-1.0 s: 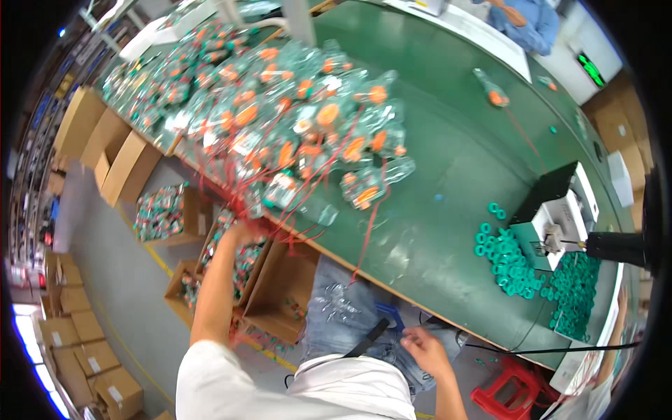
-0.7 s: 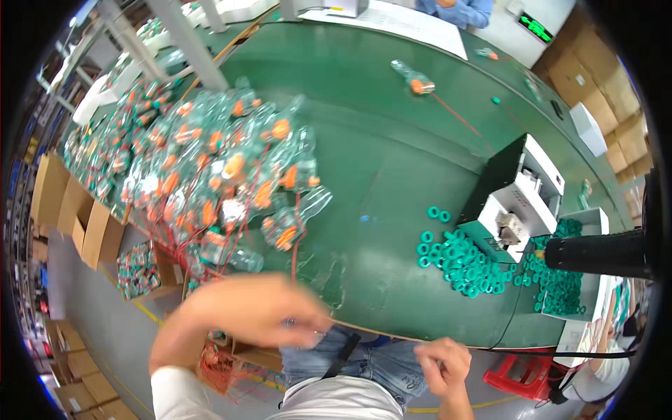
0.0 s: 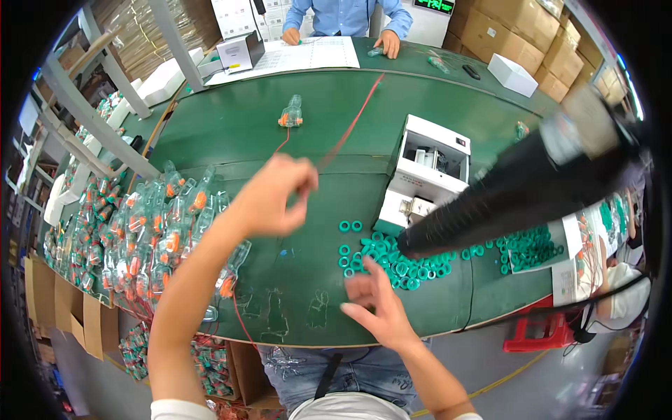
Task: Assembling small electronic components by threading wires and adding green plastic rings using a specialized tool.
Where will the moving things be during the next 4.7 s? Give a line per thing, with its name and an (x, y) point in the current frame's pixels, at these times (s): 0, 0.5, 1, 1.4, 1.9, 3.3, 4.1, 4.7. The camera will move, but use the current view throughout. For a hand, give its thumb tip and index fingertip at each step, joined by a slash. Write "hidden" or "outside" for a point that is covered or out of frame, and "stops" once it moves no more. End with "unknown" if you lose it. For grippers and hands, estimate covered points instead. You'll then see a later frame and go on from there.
black electric screwdriver: (520, 189) (520, 189) (520, 189) (482, 145) (446, 263) (490, 125) stops
red wire with green cap: (338, 145) (300, 289) (328, 299) (358, 309) (373, 313) (438, 376) hidden hidden
clear bottle-shaped component with orange parts and red wire: (291, 112) (291, 112) (291, 112) (291, 112) (291, 112) (291, 112) (310, 243) (318, 336)
left hand: (304, 196)/(310, 185) (293, 250)/(306, 248) (332, 301)/(325, 294) (364, 319)/(362, 310) (373, 320)/(370, 309) (311, 232)/(310, 219) (297, 264)/(301, 246) (307, 346)/(295, 314)
right hand: (348, 307)/(360, 266) (305, 353)/(299, 342) (470, 255)/(533, 216) (471, 171)/(472, 130) (433, 325)/(424, 227) (442, 371)/(443, 373) (307, 356)/(324, 319) (357, 367)/(354, 368)

